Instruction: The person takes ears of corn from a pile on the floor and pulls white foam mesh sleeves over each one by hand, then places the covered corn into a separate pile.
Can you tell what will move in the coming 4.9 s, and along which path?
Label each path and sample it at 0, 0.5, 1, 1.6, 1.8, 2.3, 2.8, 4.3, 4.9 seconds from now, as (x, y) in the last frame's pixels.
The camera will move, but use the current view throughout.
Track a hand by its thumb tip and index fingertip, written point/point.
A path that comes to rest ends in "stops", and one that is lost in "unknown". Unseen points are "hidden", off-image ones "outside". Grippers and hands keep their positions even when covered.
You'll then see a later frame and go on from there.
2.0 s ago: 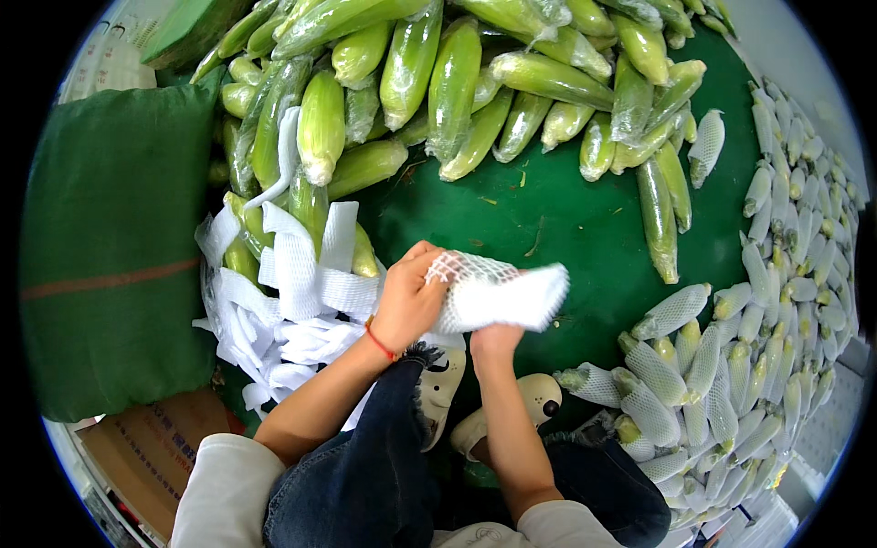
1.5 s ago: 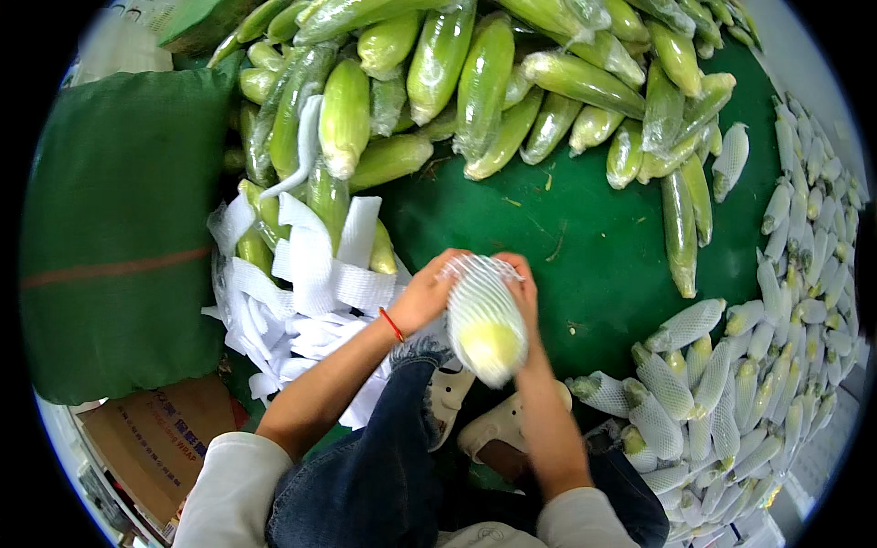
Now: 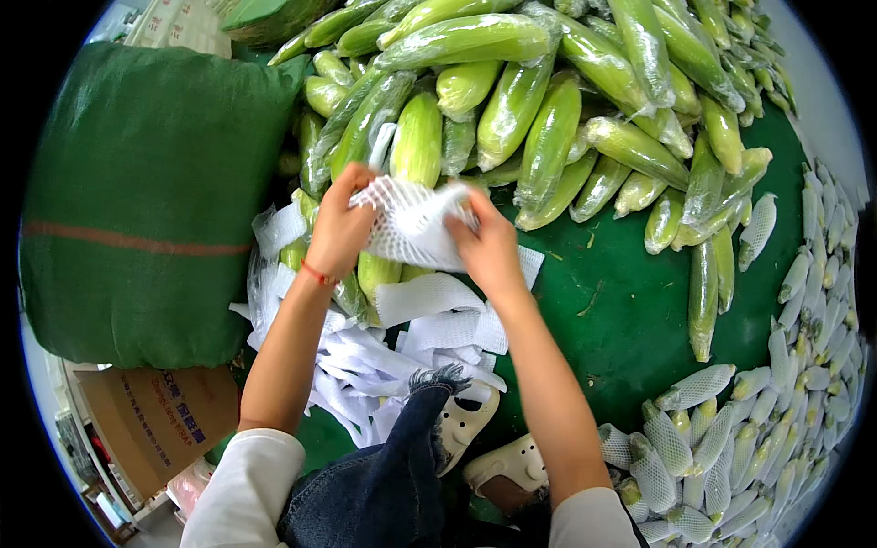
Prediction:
plastic-wrapped ear of corn: (417, 142) (454, 338) (511, 406) (594, 411) (696, 534) hidden hidden hidden hidden
white foam mesh sleeve: (414, 223) (446, 374) (512, 386) (596, 408) (699, 539) hidden hidden hidden hidden
white foam mesh sleeve: hidden (517, 281) (517, 281) (517, 281) (513, 314) (506, 412) (378, 327) hidden (639, 374)
white foam mesh sleeve: hidden hidden (456, 260) (456, 260) (456, 260) (456, 260) (456, 260) (500, 315) (521, 391)
left hand: (376, 202)/(386, 177) (423, 324)/(454, 306) (506, 337)/(518, 317) (538, 349)/(558, 325) (513, 292)/(534, 263) (551, 374)/(548, 363) (350, 307)/(355, 264) (484, 314)/(497, 303) (515, 344)/(506, 329)
right hand: (449, 222)/(456, 185) (486, 347)/(483, 318) (543, 340)/(530, 323) (624, 416)/(612, 392) outside/(702, 532) (560, 385)/(552, 373) (389, 325)/(404, 276) (552, 348)/(564, 314) (522, 354)/(527, 310)

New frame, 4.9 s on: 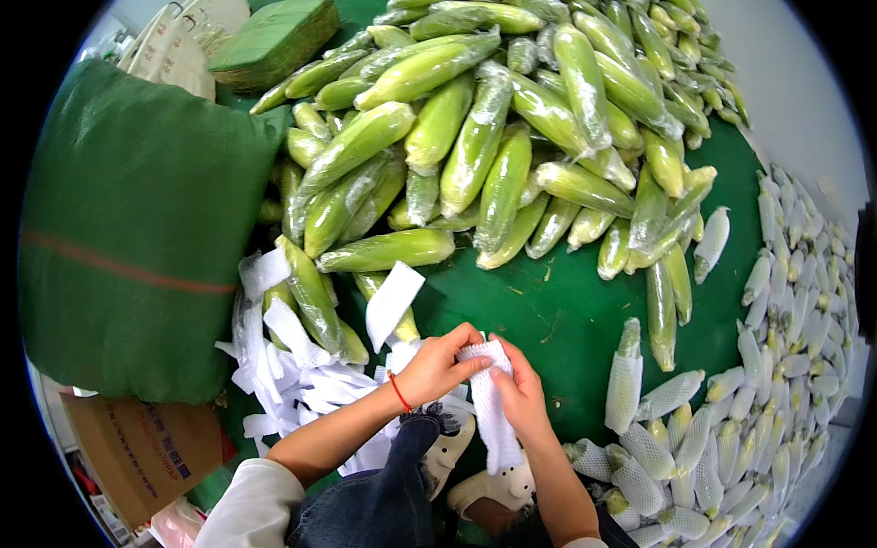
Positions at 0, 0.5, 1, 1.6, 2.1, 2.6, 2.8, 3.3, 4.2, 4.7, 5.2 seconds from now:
plastic-wrapped ear of corn: (503, 188) (503, 188) (508, 287) (515, 393) (519, 369) stops
white foam mesh sleeve: (492, 404) (512, 362) (545, 349) (517, 396) (516, 372) stops
plastic-wrapped ear of corn: (476, 140) (476, 140) (476, 140) (476, 140) (476, 140) (476, 140) (476, 140) (476, 140) (491, 326) (498, 345) (556, 419)
white foam mesh sleeve: hidden hidden hidden (417, 359) (488, 387) (470, 421) (470, 407) (459, 392) (483, 366) (498, 352) (564, 435)
white foam mesh sleeve: (393, 304) (393, 304) (393, 304) (393, 304) (393, 304) (393, 304) (393, 304) (393, 304) (393, 304) (393, 304) (407, 277)
left hand: (485, 369)/(476, 356) (483, 336)/(482, 326) (485, 312)/(511, 294) (504, 369)/(517, 349) (500, 336)/(495, 330) (477, 359)/(473, 355) (472, 348)/(468, 347) (457, 368)/(452, 365) (468, 331)/(478, 315) (473, 323)/(482, 318) (430, 307)/(434, 282)
right hand: (492, 377)/(493, 338) (519, 332)/(514, 322) (529, 329)/(528, 308) (526, 372)/(519, 349) (491, 350)/(501, 314) (473, 370)/(471, 363) (473, 360)/(472, 358) (489, 349)/(480, 354) (511, 342)/(507, 332) (529, 323)/(513, 325) (550, 420)/(540, 372)

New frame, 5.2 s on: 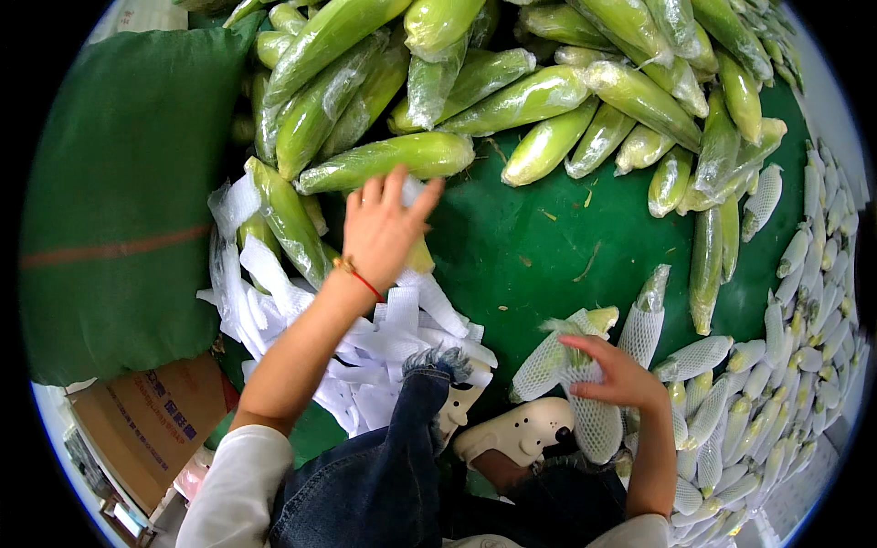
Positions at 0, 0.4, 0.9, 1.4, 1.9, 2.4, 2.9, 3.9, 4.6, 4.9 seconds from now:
plastic-wrapped ear of corn: (591, 393) (619, 368) stops
white foam mesh sleeve: (595, 408) (620, 374) stops
plastic-wrapped ear of corn: (415, 253) (415, 253) (415, 253) (480, 293) (615, 417) (587, 400) (595, 397) (607, 391) stops
white foam mesh sleeve: (412, 193) (471, 357) (414, 280) (477, 288) (617, 433) (592, 375) (596, 382) (603, 394) stops
plastic-wrapped ear of corn: (386, 160) (386, 160) (386, 160) (386, 160) (386, 160) (386, 160) (386, 160) (449, 278) (387, 345) (412, 311)
white foam mesh sleeve: hidden hidden hidden hidden (470, 349) (488, 428) (505, 389) (445, 359) (384, 327) (403, 309)
left hand: (442, 232)/(448, 200) (474, 277)/(473, 267) (374, 265)/(371, 225) (445, 267)/(450, 268) (448, 330)/(465, 324) (525, 394)/(544, 368) (535, 297)/(530, 284) (416, 303)/(437, 270) (409, 247)/(438, 246) (414, 243)/(460, 285)
right hand: (579, 383)/(575, 323) (494, 296)/(480, 272) (428, 279)/(432, 240) (505, 276)/(496, 269) (619, 408)/(616, 343) (633, 365)/(607, 331) (562, 309)/(560, 259) (465, 311)/(465, 273) (465, 302)/(473, 269) (581, 413)/(608, 379)

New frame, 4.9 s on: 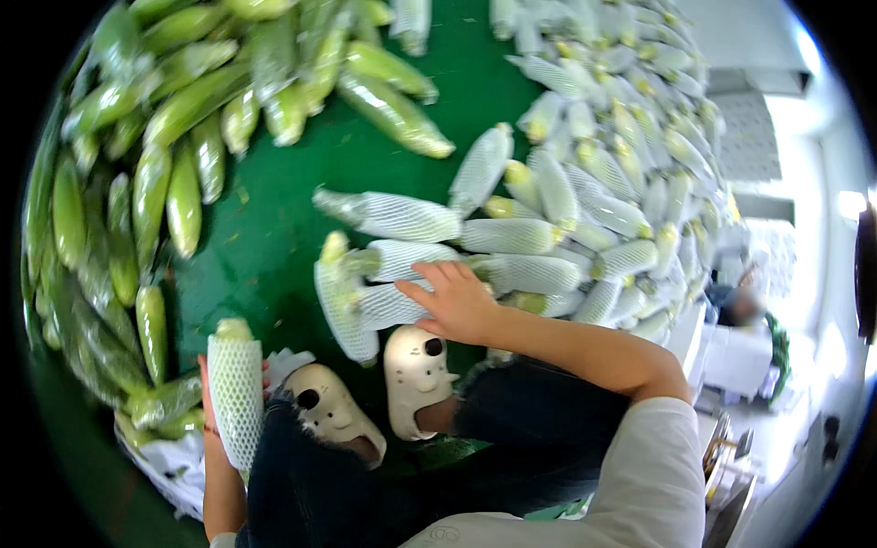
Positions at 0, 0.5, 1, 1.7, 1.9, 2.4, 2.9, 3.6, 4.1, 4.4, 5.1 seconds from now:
plastic-wrapped ear of corn: (391, 215) (391, 215) (391, 215) (391, 215) (391, 215) (391, 215) (391, 215) (399, 206) (568, 353) (605, 358) hidden
white foam mesh sleeve: (408, 218) (408, 218) (408, 218) (408, 218) (408, 218) (408, 218) (408, 218) (414, 213) (570, 356) (605, 358) hidden
plastic-wrapped ear of corn: (343, 297) (343, 297) (343, 297) (343, 297) (334, 300) (348, 312) (659, 298) (659, 298) (659, 298) (659, 298) hidden
white foam mesh sleeve: (344, 308) (344, 308) (344, 308) (344, 308) (337, 306) (351, 322) (661, 300) (661, 300) (661, 300) (661, 300) hidden
plastic-wrapped ear of corn: (401, 260) (395, 297) (585, 383) hidden hidden hidden hidden hidden hidden hidden hidden
white foam mesh sleeve: (414, 260) (397, 292) (598, 378) hidden hidden hidden hidden hidden hidden hidden hidden
plastic-wrapped ear of corn: (391, 304) (391, 304) (391, 304) (391, 304) (391, 304) (424, 277) (675, 283) (675, 283) (675, 283) (675, 283) hidden
white foam mesh sleeve: (391, 304) (391, 304) (391, 304) (391, 304) (391, 304) (428, 286) (678, 287) (678, 287) (678, 287) (678, 287) hidden
plastic-wrapped ear of corn: (234, 395) (213, 379) (611, 389) hidden hidden hidden hidden hidden hidden hidden hidden
white foam mesh sleeve: (236, 397) (216, 379) (615, 387) hidden hidden hidden hidden hidden hidden hidden hidden
left hand: (197, 355)/(247, 345) (177, 356)/(236, 331) (644, 387)/(635, 344) (396, 302)/(391, 286) (342, 301)/(308, 280) (364, 339)/(354, 314) (670, 294)/(693, 270) (386, 233)/(418, 187) (532, 392)/(539, 331) (303, 414)/(304, 355) (325, 533)/(316, 527)
right hand: (421, 327)/(393, 286) (440, 375)/(442, 283) (611, 401)/(599, 373) (583, 343)/(594, 328) (469, 334)/(475, 312) (428, 323)/(448, 254) (668, 332)/(674, 332) (453, 345)/(458, 315) (557, 400)/(592, 343) (595, 381)/(617, 362) (600, 339)/(613, 315)

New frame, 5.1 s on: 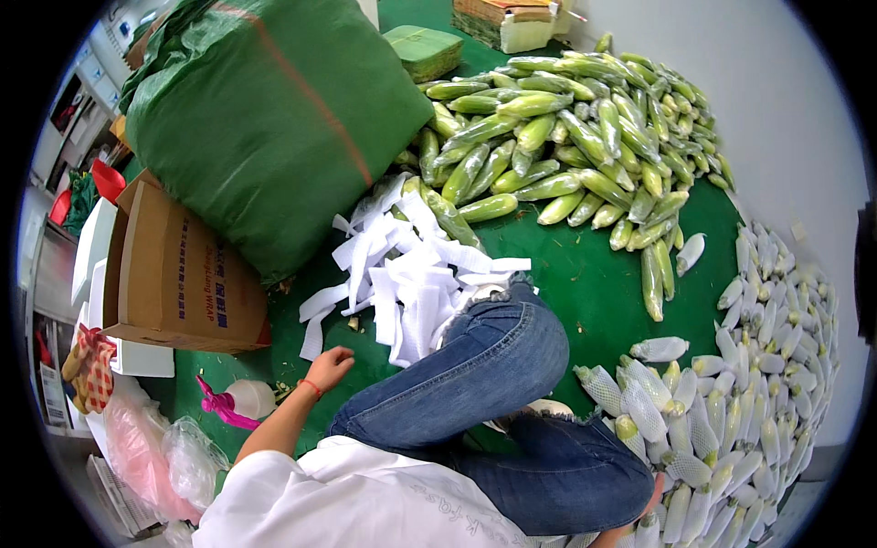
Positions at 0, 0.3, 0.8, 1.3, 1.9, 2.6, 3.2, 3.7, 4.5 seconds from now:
bunch of wrapped corn ears: (441, 216) (441, 216) (441, 216) (498, 223) (570, 221) stops
heap of white foam sleeves: (404, 281) (404, 281) (405, 306) (462, 286) (481, 248) (471, 268) (484, 236) stops
white foam mesh sleeve: hidden hidden hidden hidden hidden (572, 281) (576, 284) (569, 329) (566, 262)
left hand: (351, 360)/(350, 353) (412, 260)/(406, 246) (383, 209)/(367, 213) (485, 217)/(482, 210) (434, 199)/(441, 204) (504, 280)/(517, 273) (559, 261)/(560, 255) (569, 326)/(574, 317) (558, 256)/(574, 240)
right hand: (637, 483)/(657, 475) (634, 441)/(644, 426) (534, 274)/(530, 263) (520, 248)/(524, 246) (610, 257)/(604, 263) (511, 313)/(513, 298) (575, 297)/(587, 296) (577, 324)/(587, 317) (563, 264)/(577, 253)

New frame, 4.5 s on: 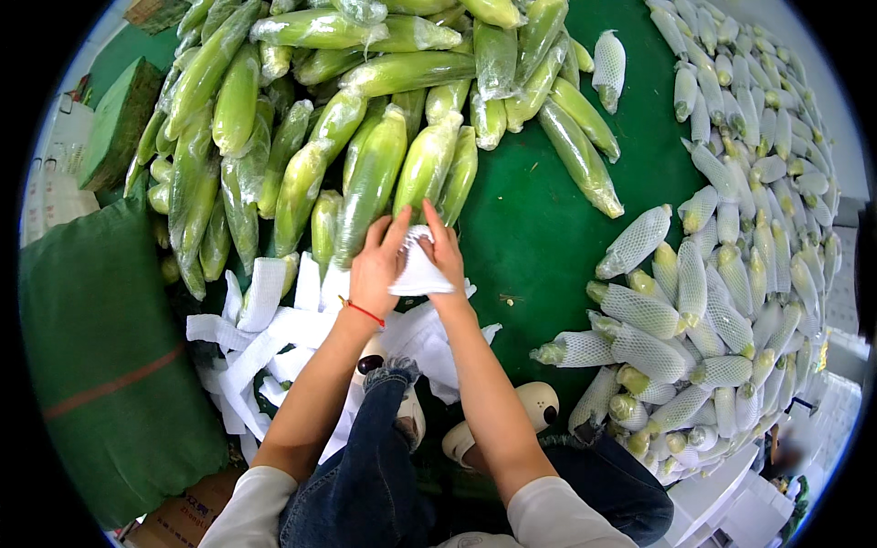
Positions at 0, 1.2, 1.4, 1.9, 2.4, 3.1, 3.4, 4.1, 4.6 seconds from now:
plastic-wrapped ear of corn: (426, 170) (457, 333) (463, 386) (484, 442) (772, 321) hidden hidden hidden hidden
white foam mesh sleeve: (418, 264) (459, 337) (462, 382) (484, 437) (772, 331) hidden hidden hidden hidden
white foam mesh sleeve: hidden hidden hidden (456, 325) (480, 332) (425, 397) (431, 383) (477, 356) (492, 372)
left hand: (404, 248)/(410, 208) (440, 292)/(446, 304) (453, 330)/(448, 333) (489, 373)/(493, 366) (498, 295)/(498, 287) (440, 317)/(433, 320) (432, 299)/(427, 307) (457, 335)/(454, 327) (462, 353)/(463, 353)
right hand: (424, 241)/(432, 208) (482, 324)/(471, 328) (488, 350)/(476, 351) (509, 392)/(473, 378) (698, 357)/(672, 319) (459, 347)/(451, 348) (452, 339)/(443, 337) (471, 342)/(472, 298) (505, 316)/(496, 317)

